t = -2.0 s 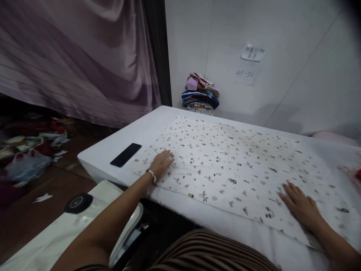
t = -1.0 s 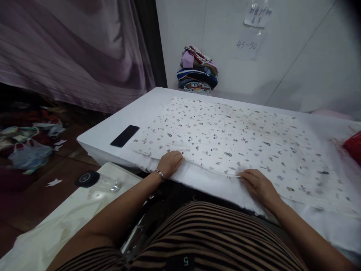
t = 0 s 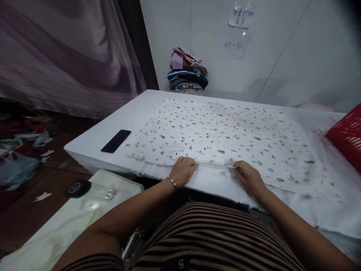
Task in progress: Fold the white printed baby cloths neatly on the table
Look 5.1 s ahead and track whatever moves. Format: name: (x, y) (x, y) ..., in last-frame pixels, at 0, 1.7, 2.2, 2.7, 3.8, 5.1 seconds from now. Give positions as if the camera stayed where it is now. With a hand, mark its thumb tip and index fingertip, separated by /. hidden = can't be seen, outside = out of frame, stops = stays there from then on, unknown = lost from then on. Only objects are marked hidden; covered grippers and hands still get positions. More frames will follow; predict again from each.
white printed baby cloth: (225, 132) (216, 131) (217, 130) (214, 128) (221, 125) (212, 125)
left hand: (195, 169)/(196, 169) (192, 165)/(192, 165) (187, 169)/(193, 167) (175, 164)/(177, 164) (167, 165)/(169, 165) (195, 106)/(190, 103)

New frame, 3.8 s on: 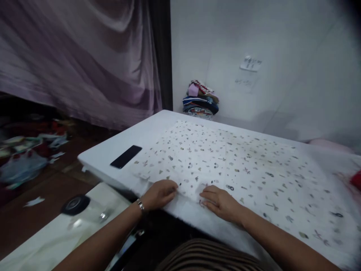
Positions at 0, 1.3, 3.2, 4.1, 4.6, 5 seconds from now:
white printed baby cloth: (234, 157) (222, 150) (230, 151) (240, 156) (237, 152) (238, 152)
left hand: (174, 192)/(177, 192) (206, 130)/(201, 127) (199, 159)/(198, 150) (192, 172)/(193, 174) (200, 176)/(199, 178) (205, 177)/(204, 178)
right hand: (206, 203)/(199, 197) (229, 134)/(231, 133) unknown

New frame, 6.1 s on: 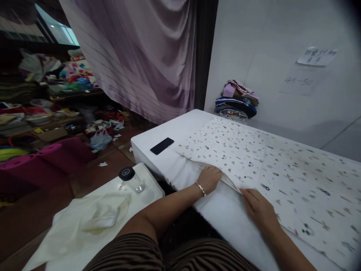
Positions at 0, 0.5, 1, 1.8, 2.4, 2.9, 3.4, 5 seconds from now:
white printed baby cloth: (265, 160) (265, 160) (262, 158) (253, 145) (246, 140) (242, 137) (245, 140) (251, 150)
left hand: (219, 178)/(220, 179) (216, 178)/(217, 178) (207, 171)/(210, 171) (179, 151)/(177, 153) (177, 144)/(176, 146) (172, 140)/(173, 145) (173, 144)/(174, 143) (172, 142)/(172, 142)
right hand: (244, 198)/(237, 190) (227, 184)/(221, 174) (220, 181)/(216, 172) (193, 156)/(190, 156) (183, 144)/(181, 145) (177, 147)/(175, 146) (183, 153)/(179, 147) (218, 145)/(217, 148)

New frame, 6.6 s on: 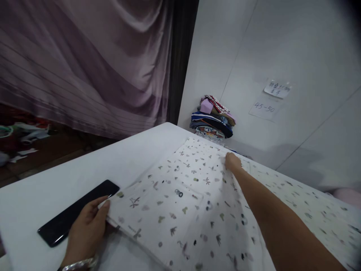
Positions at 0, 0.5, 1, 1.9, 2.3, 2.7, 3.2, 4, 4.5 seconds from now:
white printed baby cloth: (237, 188) (236, 185) (236, 182) (257, 208) (270, 241) (280, 246) (288, 252) (280, 238) (276, 223)
right hand: (226, 160)/(225, 159) (222, 158)/(224, 156) (221, 155)/(223, 152) (201, 183)/(202, 174) outside outside outside (281, 262)/(272, 255) (281, 235)/(272, 232)

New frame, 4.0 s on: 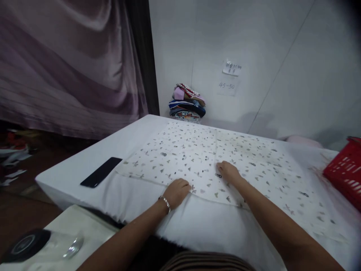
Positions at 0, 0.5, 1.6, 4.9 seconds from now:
right hand: (220, 168)/(218, 169) (221, 158)/(219, 159) (218, 140)/(220, 143) (217, 147)/(218, 144)

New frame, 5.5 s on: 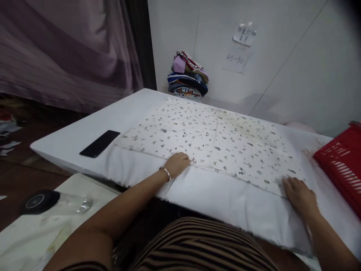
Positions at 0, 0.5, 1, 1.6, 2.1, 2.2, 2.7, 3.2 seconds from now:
white printed baby cloth: (215, 135) (219, 137) (219, 136) (220, 136) (222, 133) (223, 133) (220, 132) (219, 132)
left hand: (189, 163)/(190, 163) (205, 166)/(204, 166) (204, 167)/(203, 168) (203, 168)/(203, 170) (212, 168)/(211, 169) stops
right hand: (281, 182)/(279, 176) (224, 168)/(220, 168) (224, 170)/(221, 169) (226, 173)/(222, 171) (242, 176)/(237, 175) (264, 179)/(259, 178) (314, 196)/(314, 203) (316, 197)/(315, 196)

